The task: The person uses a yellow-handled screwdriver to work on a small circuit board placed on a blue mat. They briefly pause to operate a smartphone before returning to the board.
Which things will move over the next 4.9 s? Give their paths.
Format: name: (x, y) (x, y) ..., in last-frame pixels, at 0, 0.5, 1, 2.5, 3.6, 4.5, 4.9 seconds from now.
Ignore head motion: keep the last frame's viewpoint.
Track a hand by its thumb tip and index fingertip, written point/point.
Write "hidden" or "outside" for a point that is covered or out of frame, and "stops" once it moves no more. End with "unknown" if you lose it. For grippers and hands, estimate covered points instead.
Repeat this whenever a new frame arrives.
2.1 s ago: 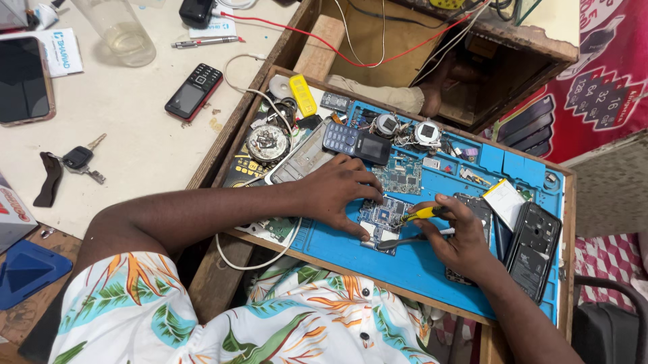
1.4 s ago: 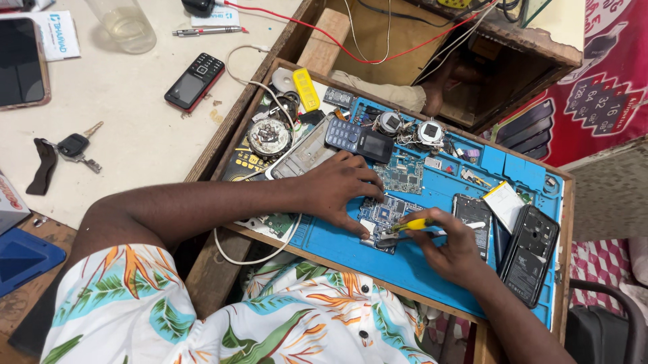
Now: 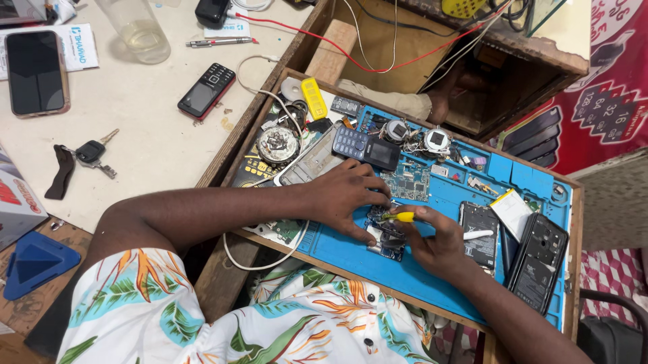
yellow-handled screwdriver: (404, 216) (408, 214) (414, 212) (437, 204) (440, 204) (435, 201) (427, 201)
right hand: (401, 226)/(414, 210) (405, 222)/(419, 205) (413, 219)/(421, 209) (428, 213)/(451, 185) (431, 219)/(459, 195) (432, 212)/(456, 191) (422, 214)/(447, 193)

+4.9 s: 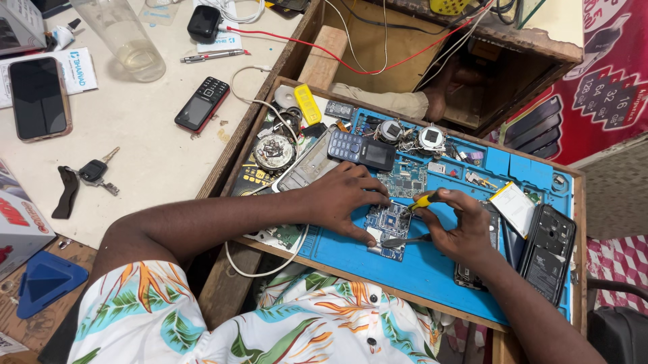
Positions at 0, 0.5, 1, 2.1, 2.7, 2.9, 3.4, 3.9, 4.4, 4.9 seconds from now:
yellow-handled screwdriver: (423, 201) (424, 204) (417, 210) (452, 191) (447, 193) (448, 194) (450, 196) (454, 197) (447, 198) (444, 199)
right hand: (420, 214)/(442, 192) (422, 216)/(444, 193) (415, 223)/(430, 200) (446, 202)/(470, 175) (442, 207)/(465, 177) (444, 210)/(468, 180) (446, 208)/(466, 181) (454, 206)/(473, 182) (445, 211)/(469, 186) (447, 209)/(466, 185)

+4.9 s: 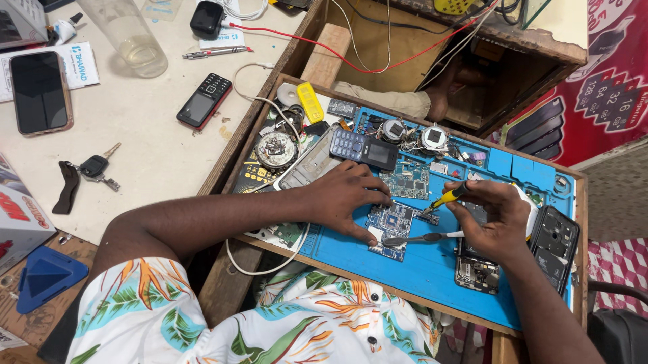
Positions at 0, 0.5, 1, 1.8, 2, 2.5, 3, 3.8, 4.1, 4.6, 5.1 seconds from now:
yellow-handled screwdriver: (448, 197) (443, 196) (437, 199) (410, 214) (404, 216) (403, 218) (407, 220) (407, 217) (408, 211) (418, 202) (418, 202)
left hand: (369, 248)/(386, 205) (369, 248)/(386, 203) (367, 247)/(386, 204) (367, 247)/(385, 203) (367, 248)/(384, 203) (365, 247)/(383, 204) (365, 248)/(383, 204) (366, 250)/(383, 202) (366, 247)/(381, 202) (368, 247)/(405, 174) (369, 250)/(405, 176)
right hand: (451, 207)/(471, 183) (444, 206)/(467, 183) (438, 211)/(466, 189) (415, 228)/(436, 207) (409, 232)/(427, 210) (404, 231)/(421, 216) (403, 226)/(431, 224) (404, 222)/(429, 221) (410, 222)/(429, 215) (422, 215)/(442, 198) (420, 214)/(443, 197)

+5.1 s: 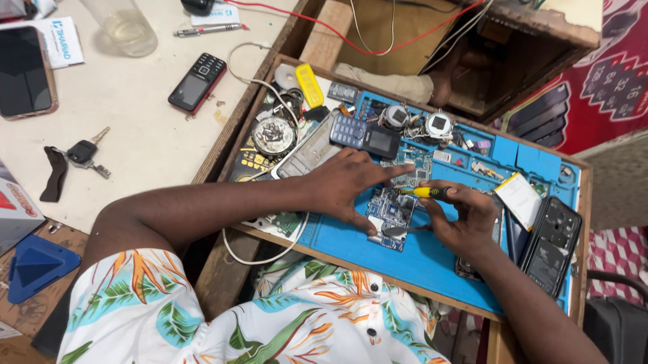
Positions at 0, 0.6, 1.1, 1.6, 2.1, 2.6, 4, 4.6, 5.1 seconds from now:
yellow-handled screwdriver: (422, 192) (415, 195) (414, 203) (417, 205) (416, 208) (407, 217) (406, 219) stops
left hand: (370, 241)/(410, 165) (366, 240)/(408, 169) (366, 240)/(406, 172) (370, 237)/(409, 169) (373, 240)/(410, 175) (372, 238)/(409, 172) (370, 239)/(406, 177) stops
right hand: (423, 204)/(449, 188) (415, 209)/(442, 193) (412, 215)/(438, 194) (416, 218)/(443, 197) (411, 222)/(440, 197) (406, 232)/(429, 205) (407, 236)/(427, 209) stops

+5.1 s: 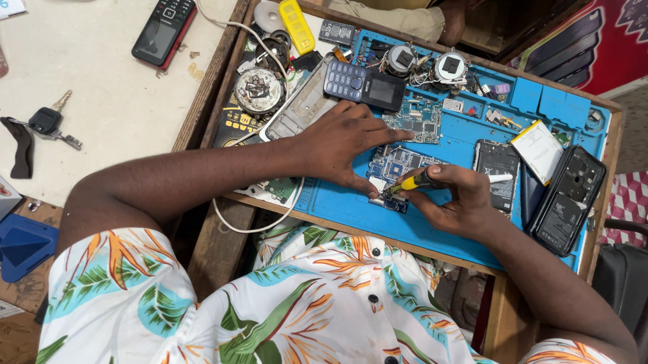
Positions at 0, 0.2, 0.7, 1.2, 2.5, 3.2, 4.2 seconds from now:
yellow-handled screwdriver: (408, 183) (407, 185) (403, 187) (395, 192) (401, 188) (396, 190) (396, 190)
right hand: (407, 197)/(431, 170) (406, 196)/(426, 175) (401, 198)/(423, 176) (396, 204)/(411, 185) (400, 199)/(420, 180) (396, 202)/(414, 184) (396, 201)/(414, 181)

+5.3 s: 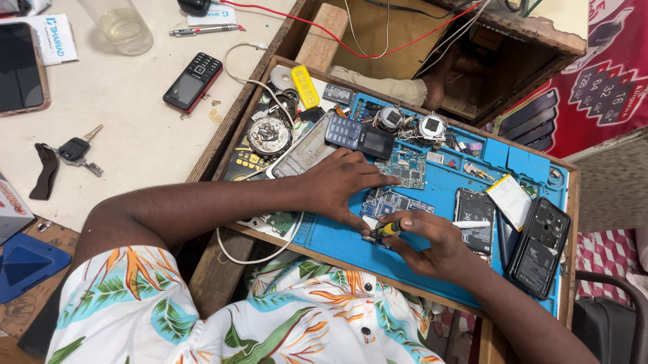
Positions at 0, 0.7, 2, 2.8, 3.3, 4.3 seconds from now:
yellow-handled screwdriver: (388, 230) (386, 232) (391, 227) (395, 227) (402, 218) (414, 210)
right hand: (387, 244)/(401, 220) (382, 251)/(397, 224) (385, 249)/(404, 217) (391, 241)/(412, 217) (400, 229)/(426, 211) (411, 224)/(435, 196)

